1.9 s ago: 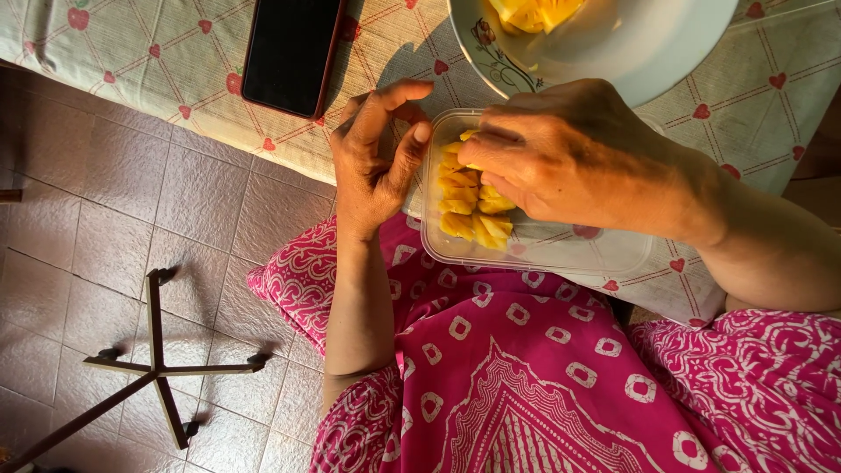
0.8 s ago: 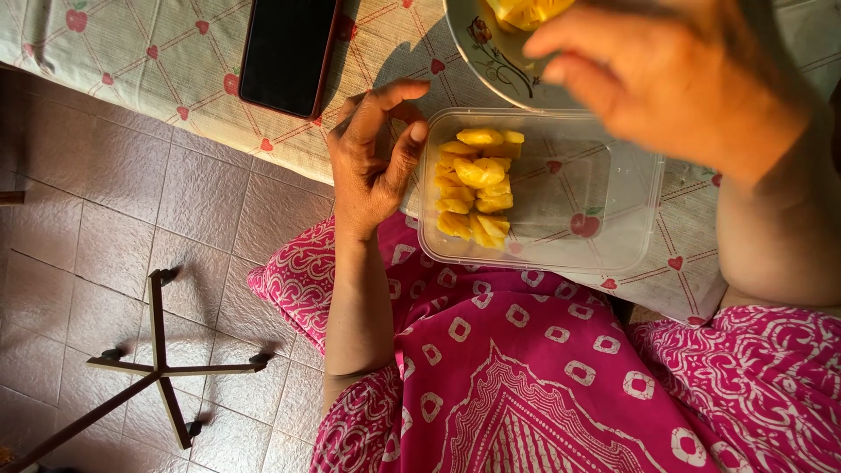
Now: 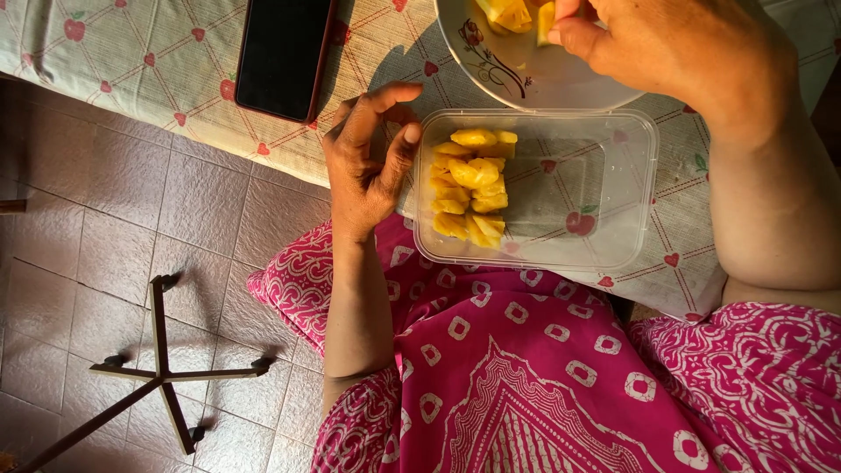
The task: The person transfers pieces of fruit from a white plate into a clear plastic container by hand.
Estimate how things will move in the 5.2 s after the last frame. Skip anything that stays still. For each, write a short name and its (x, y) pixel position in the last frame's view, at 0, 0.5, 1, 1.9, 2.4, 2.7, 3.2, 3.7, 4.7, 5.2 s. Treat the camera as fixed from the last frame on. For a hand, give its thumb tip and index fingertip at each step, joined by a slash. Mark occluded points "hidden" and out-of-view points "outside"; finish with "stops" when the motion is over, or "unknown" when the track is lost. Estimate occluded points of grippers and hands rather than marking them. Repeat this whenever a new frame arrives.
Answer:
yellow pineapple chunk: (547, 22) (544, 21) (554, 20) (554, 20) (537, 15) (539, 34) (509, 137) (438, 227) (447, 228) (447, 228)
yellow pineapple chunk: (499, 9) (499, 9) (499, 9) (499, 9) (499, 9) (499, 9) (499, 9) (499, 9) outside (522, 38)
right hand: (557, 18)/(569, 11) (559, 51)/(570, 49) unknown

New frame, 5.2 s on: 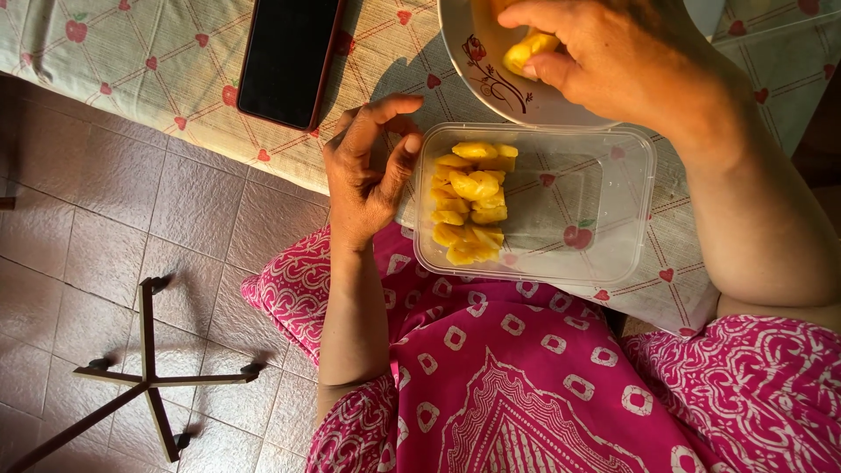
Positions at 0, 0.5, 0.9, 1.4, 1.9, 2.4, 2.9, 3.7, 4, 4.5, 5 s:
yellow pineapple chunk: (528, 54) (525, 95) (582, 223) (558, 214) (538, 206) (524, 200) (523, 210) (489, 230) (478, 237) stops
yellow pineapple chunk: (530, 38) (530, 38) (530, 38) (530, 38) (530, 38) (530, 38) (530, 38) (530, 38) (530, 38) (544, 48) (543, 42)
left hand: (422, 135)/(416, 106) (422, 137)/(416, 108) (422, 139)/(416, 110) (434, 147)/(420, 110) stops
right hand: (527, 61)/(514, 21) (532, 101)/(521, 88) (544, 151)/(537, 139) (597, 260)/(549, 215) (555, 206)/(551, 202) (534, 222)/(550, 180) (528, 215)/(534, 200) (482, 248)/(462, 232) (559, 86)/(549, 71) (548, 66)/(534, 42) (552, 43)/(543, 40)

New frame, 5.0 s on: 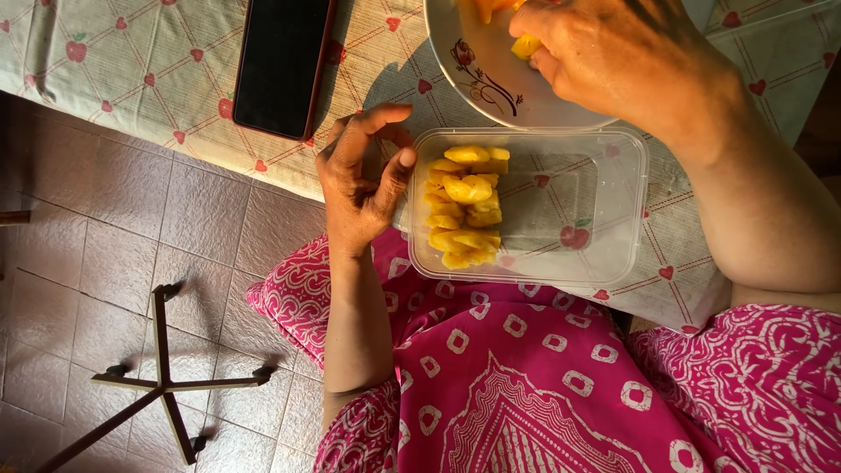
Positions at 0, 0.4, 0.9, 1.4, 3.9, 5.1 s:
yellow pineapple chunk: (527, 45) (514, 75) (514, 99) (446, 214) (463, 222) (463, 222)
right hand: (537, 45)/(528, 42) (521, 84)/(512, 59) (513, 129)/(507, 100) (466, 222)/(455, 204) (597, 52)/(587, 13) (536, 168)/(530, 150)

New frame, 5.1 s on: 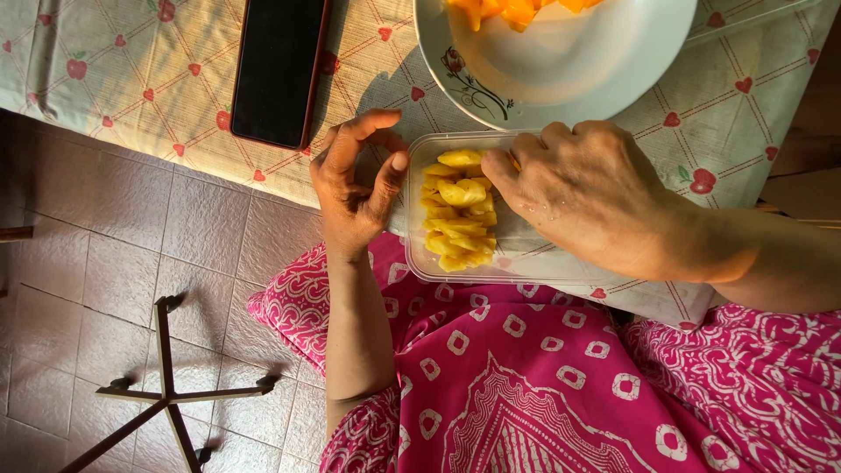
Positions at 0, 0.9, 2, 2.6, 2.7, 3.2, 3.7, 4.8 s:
orange starfruit slice: hidden hidden outside outside outside (531, 132) hidden (520, 175)
right hand: (528, 169)/(521, 151) (540, 133)/(536, 126) outside outside outside (552, 151)/(512, 122) (513, 175)/(511, 167) (553, 34)/(568, 24)

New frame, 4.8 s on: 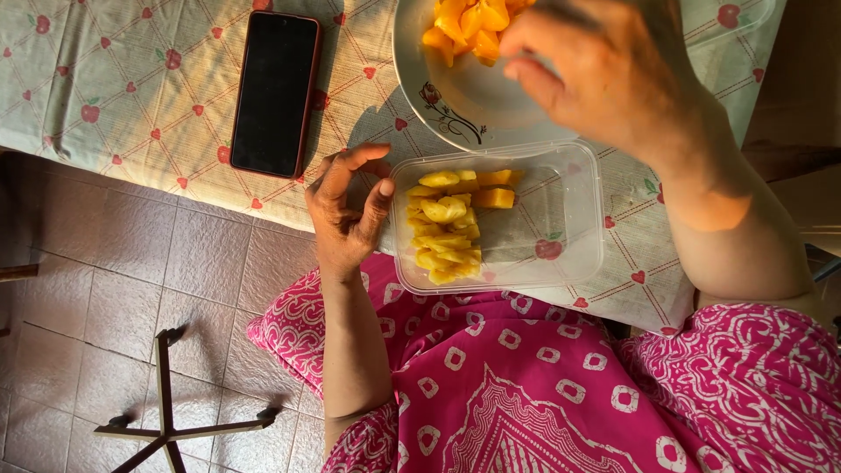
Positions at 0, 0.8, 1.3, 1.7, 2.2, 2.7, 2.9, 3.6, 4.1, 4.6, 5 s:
orange starfruit slice: hidden (495, 13) (492, 16) (476, 31) (502, 53) (512, 70) (518, 91) (518, 90) (532, 169) hidden hidden
left hand: (397, 180)/(386, 151) (403, 178)/(391, 147) (408, 177)/(398, 148) (416, 194)/(405, 157) (424, 202)/(417, 171) (428, 201)/(422, 170) (427, 199)/(416, 165) (411, 195)/(393, 154) (416, 200)/(396, 158) stops
right hand: (515, 69)/(527, 61) (505, 22)/(502, 11) (501, 31)/(487, 3) (500, 47)/(477, 23) (516, 70)/(503, 39) (526, 80)/(521, 53) (525, 96)/(524, 76) (538, 94)/(522, 77) (548, 168)/(538, 151) (519, 233)/(502, 222) (515, 226)/(505, 215)

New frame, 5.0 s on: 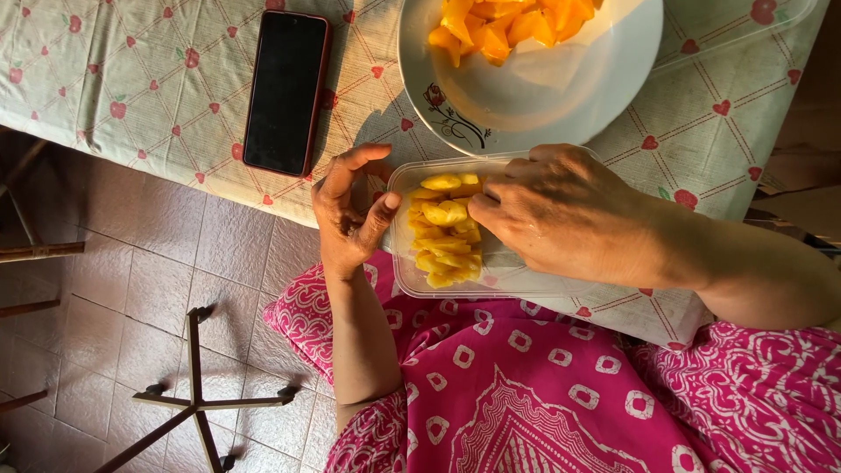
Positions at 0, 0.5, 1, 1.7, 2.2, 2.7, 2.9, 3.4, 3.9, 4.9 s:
orange starfruit slice: hidden hidden hidden (575, 12) (570, 18) (564, 24) (554, 25) (499, 223) (501, 226) (503, 231)
right hand: (511, 220)/(500, 207) (507, 214)/(512, 209) (491, 206)/(492, 191) (604, 13)/(614, 6) unknown

